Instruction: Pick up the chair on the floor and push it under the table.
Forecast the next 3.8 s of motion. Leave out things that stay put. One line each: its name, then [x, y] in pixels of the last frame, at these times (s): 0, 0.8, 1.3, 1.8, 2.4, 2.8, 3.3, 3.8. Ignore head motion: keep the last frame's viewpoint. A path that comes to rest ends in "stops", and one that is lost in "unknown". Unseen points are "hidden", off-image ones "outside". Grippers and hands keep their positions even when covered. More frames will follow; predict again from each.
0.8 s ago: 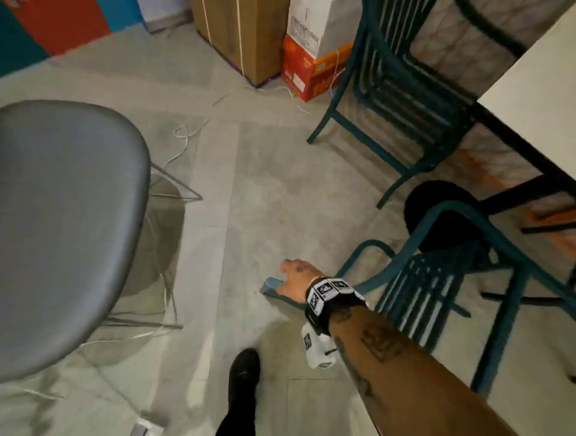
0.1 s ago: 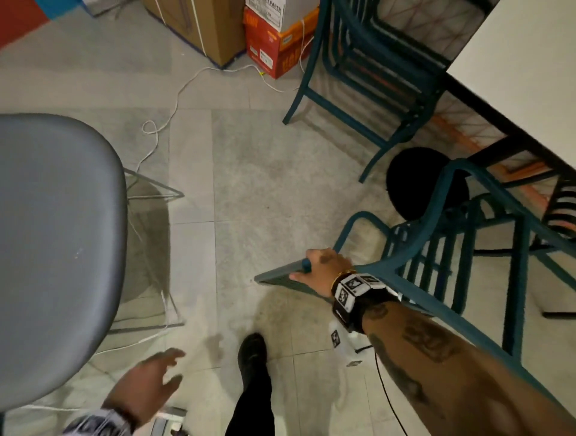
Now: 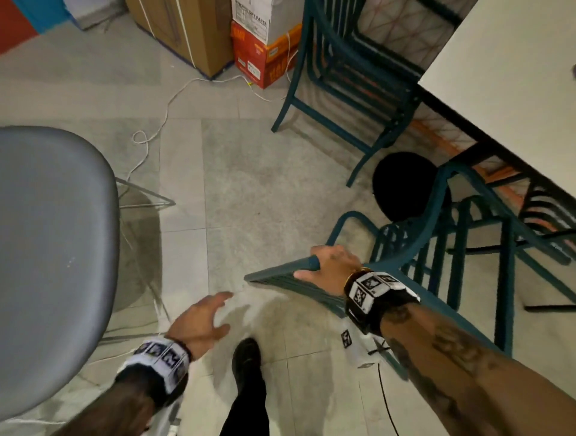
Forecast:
teal slatted armchair: hidden [420, 259] [395, 279] [371, 305] [361, 313] [380, 287] [392, 259] [389, 261]

